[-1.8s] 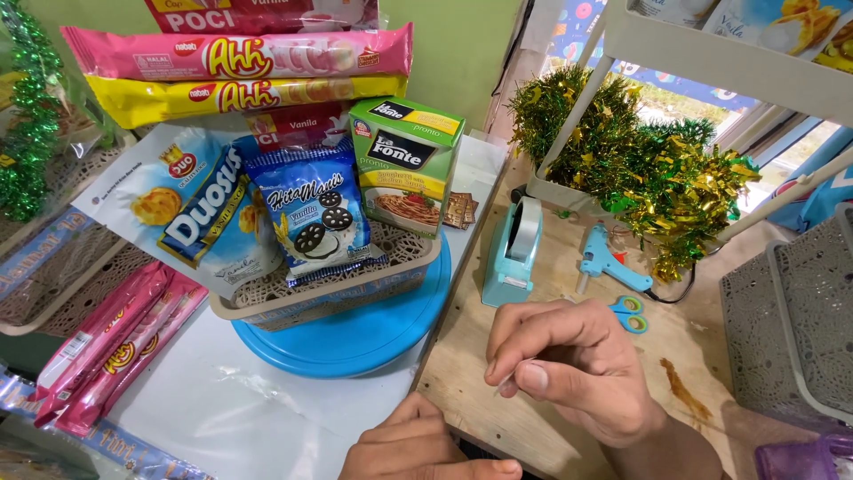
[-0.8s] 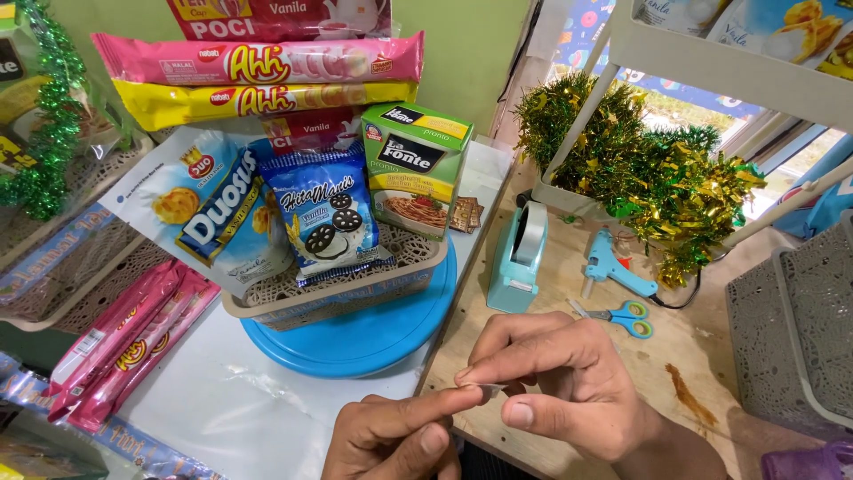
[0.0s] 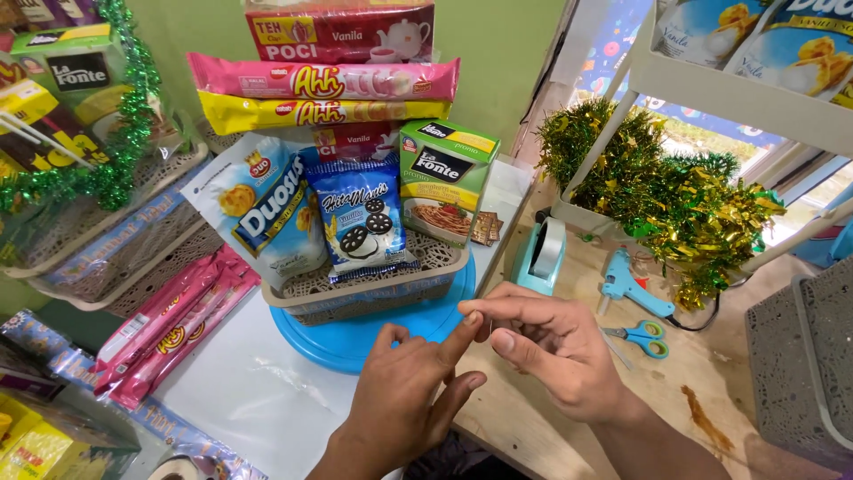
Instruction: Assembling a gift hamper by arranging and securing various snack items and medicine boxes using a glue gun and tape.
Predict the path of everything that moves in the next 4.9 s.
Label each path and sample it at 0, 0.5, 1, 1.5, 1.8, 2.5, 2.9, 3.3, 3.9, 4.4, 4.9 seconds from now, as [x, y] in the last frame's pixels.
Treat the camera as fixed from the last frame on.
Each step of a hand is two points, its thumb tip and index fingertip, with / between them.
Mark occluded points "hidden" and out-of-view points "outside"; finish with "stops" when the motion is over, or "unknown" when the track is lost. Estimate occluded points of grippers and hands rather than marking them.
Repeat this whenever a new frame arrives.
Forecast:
small piece of clear tape: [480, 317] [494, 340] [479, 350] [477, 365] [477, 365] [507, 155] [491, 153] [488, 150] [478, 154] [480, 150] [491, 139]
left hand: [478, 378]/[472, 316] [487, 411]/[490, 343] [461, 389]/[480, 346] [440, 358]/[474, 356] [440, 365]/[473, 359] [402, 380]/[436, 386] [382, 391]/[418, 395] [378, 389]/[414, 393] [378, 398]/[414, 401] [378, 406]/[417, 406] [401, 420]/[432, 405]
right hand: [497, 335]/[463, 306] [497, 345]/[471, 334] [492, 368]/[475, 354] [491, 369]/[476, 372] [492, 374]/[482, 375] [509, 148]/[514, 123] [494, 147]/[496, 127] [491, 145]/[493, 126] [487, 151]/[493, 129] [484, 149]/[492, 136] [496, 143]/[490, 129]

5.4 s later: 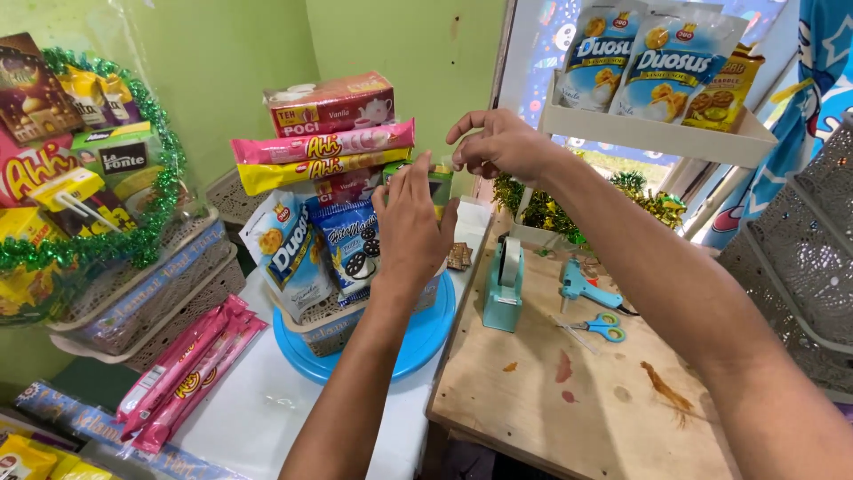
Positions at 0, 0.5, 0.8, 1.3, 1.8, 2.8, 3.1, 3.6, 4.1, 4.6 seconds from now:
left hand: [450, 201]/[427, 157] [447, 199]/[432, 162] [450, 200]/[440, 163] [451, 202]/[446, 171] [459, 182]/[447, 170] [459, 195]/[448, 169] [589, 285]/[572, 260] [602, 296]/[584, 289] [546, 301]/[545, 307] [465, 363]/[462, 379]
right hand: [459, 161]/[449, 146] [459, 161]/[460, 149] [455, 167]/[461, 154] [460, 180]/[465, 167] [476, 209]/[479, 205] [678, 203]/[644, 218] [684, 204]/[652, 230] [687, 203]/[654, 234] [682, 230]/[651, 242] [489, 342]/[480, 328]

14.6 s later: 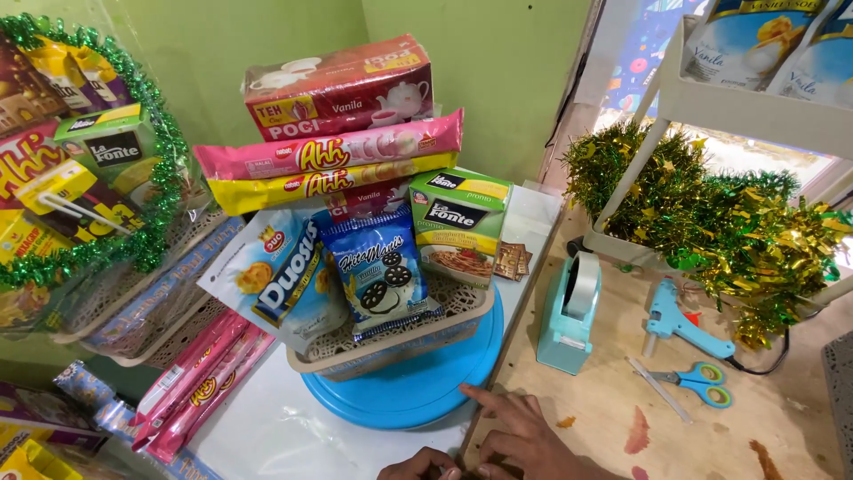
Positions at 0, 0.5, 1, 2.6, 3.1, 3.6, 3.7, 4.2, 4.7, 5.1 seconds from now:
yellow Mixagrip medicine box: hidden outside outside outside outside [389, 468] [417, 438] [452, 296] [396, 289] [399, 278]
right hand: [475, 460]/[486, 464] [481, 443]/[487, 447] [482, 455]/[487, 456] outside outside outside/[359, 372] [426, 475]/[394, 346] [495, 288]/[472, 222] [444, 325]/[433, 271] [442, 303]/[429, 253]

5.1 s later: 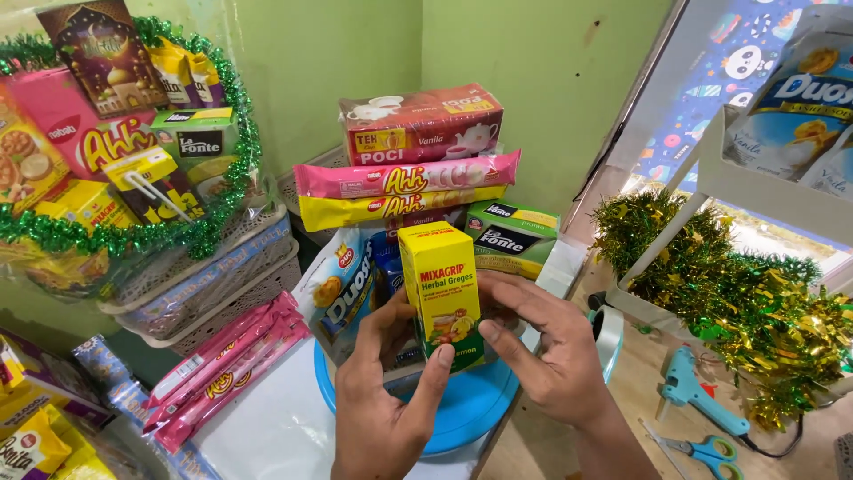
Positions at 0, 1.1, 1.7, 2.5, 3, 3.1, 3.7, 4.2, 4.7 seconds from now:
yellow Mixagrip medicine box: [443, 296] [477, 278] [654, 195] [588, 171] [600, 168] [596, 167] [602, 176] [612, 188] [617, 178]
beige basket filled with snacks: [403, 327] [403, 327] [415, 324] [424, 325] [425, 321] [425, 321] [420, 320] [413, 320] [419, 315]
left hand: [448, 346]/[418, 310] [489, 383]/[446, 299] [509, 412]/[495, 331] [515, 424]/[499, 359] [512, 423]/[489, 372] [509, 420]/[487, 367] [489, 412]/[463, 381] [486, 410]/[455, 390] [489, 409]/[460, 384]
right hand: [483, 324]/[474, 277] [506, 349]/[516, 273] [624, 269]/[694, 216] [563, 251]/[617, 190] [572, 243]/[631, 196] [570, 242]/[627, 196] [618, 251]/[640, 201] [662, 267]/[661, 222] [657, 265]/[645, 223]

